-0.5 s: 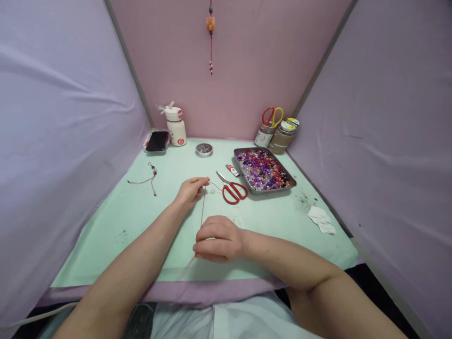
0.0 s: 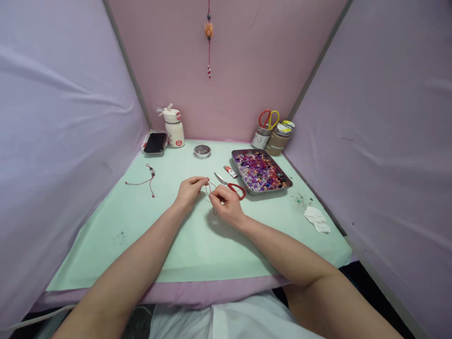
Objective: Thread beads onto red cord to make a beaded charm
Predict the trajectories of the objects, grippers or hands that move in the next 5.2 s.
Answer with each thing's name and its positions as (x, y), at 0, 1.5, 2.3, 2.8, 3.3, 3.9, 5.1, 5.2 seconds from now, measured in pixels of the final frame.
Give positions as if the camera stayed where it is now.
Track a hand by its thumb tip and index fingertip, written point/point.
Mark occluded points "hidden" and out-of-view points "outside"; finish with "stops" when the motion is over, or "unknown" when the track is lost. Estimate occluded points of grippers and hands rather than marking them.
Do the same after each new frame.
thin red cord with small beads: (209, 186) (218, 190) (226, 192) (223, 186) (219, 185) (218, 187) (214, 185) (214, 185)
left hand: (210, 179)/(209, 180) (219, 187)/(219, 188) (223, 200)/(223, 202) (220, 193)/(221, 194) (218, 184)/(217, 185) (218, 184)/(218, 185) (212, 180)/(212, 180) (211, 180)/(212, 179)
right hand: (212, 195)/(215, 203) (225, 174)/(225, 177) (249, 163)/(247, 162) (242, 164)/(241, 165) (237, 171)/(234, 164) (222, 177)/(221, 178) (218, 186)/(219, 189) (218, 186)/(219, 188)

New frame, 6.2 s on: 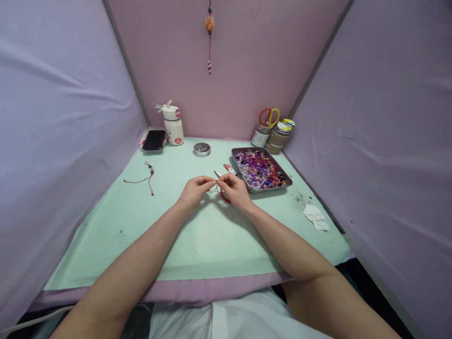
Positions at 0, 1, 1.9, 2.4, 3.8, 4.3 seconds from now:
right hand: (218, 181)/(220, 184) (228, 173)/(230, 178) (216, 185)/(218, 187) (217, 185)/(217, 189) (219, 182)/(217, 184) (218, 183)/(219, 185)

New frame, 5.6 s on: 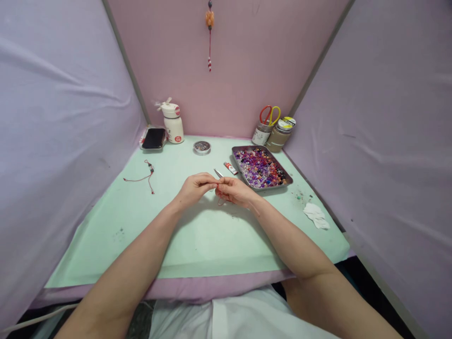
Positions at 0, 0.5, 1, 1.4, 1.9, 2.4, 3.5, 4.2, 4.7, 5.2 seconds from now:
left hand: (219, 184)/(220, 185) (216, 182)/(217, 184) (217, 180)/(215, 181) (221, 186)/(220, 187) (218, 184)/(218, 184) (216, 179)/(215, 182) (210, 175)/(208, 178) (208, 174)/(206, 176) (214, 178)/(214, 178) (216, 180)/(216, 181)
right hand: (216, 187)/(219, 187) (218, 182)/(221, 180) (217, 182)/(219, 183) (221, 177)/(222, 179) (219, 181)/(220, 183) (224, 184)/(219, 176) (220, 188)/(217, 189) (241, 168)/(233, 177) (215, 190)/(223, 199) (214, 186)/(221, 197)

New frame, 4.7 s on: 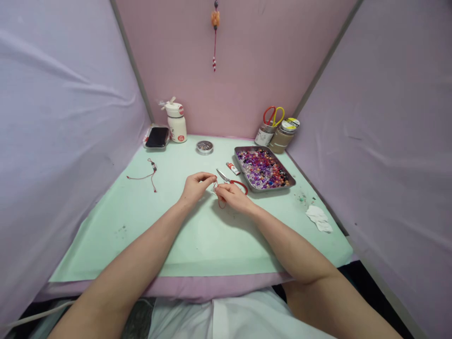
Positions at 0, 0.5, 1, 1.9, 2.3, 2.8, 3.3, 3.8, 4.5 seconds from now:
thin red cord with small beads: (215, 186) (217, 189) (219, 188) (228, 188) (227, 189) (222, 189) (218, 185) stops
left hand: (216, 178)/(216, 178) (218, 179)/(218, 180) (218, 182)/(220, 184) (224, 192)/(223, 194) (224, 194)/(224, 196) (219, 188)/(219, 190) (222, 181)/(220, 182) stops
right hand: (217, 190)/(225, 199) (216, 186)/(223, 197) (218, 180)/(221, 190) (256, 159)/(257, 161) (261, 158)/(260, 158) (237, 169)/(238, 171) (233, 172)/(232, 169) (223, 177)/(224, 178) (220, 183)/(221, 184)

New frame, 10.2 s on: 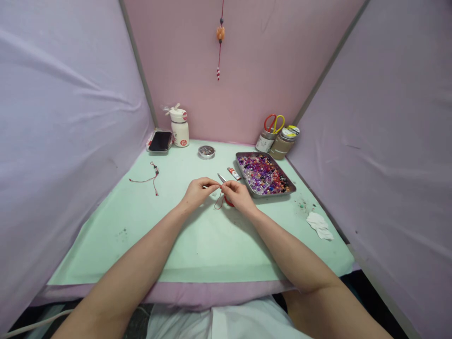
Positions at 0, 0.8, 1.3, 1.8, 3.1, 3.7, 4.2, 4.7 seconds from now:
thin red cord with small beads: (220, 192) (221, 192) (220, 190) (222, 190) (217, 192) (216, 193) (217, 191) (208, 202)
right hand: (221, 185)/(222, 190) (221, 186)/(223, 191) (220, 186)/(223, 187) (223, 185)/(224, 187) (221, 194)/(212, 193) (221, 195)/(211, 194) (219, 193)/(213, 196) (208, 213)/(206, 214)

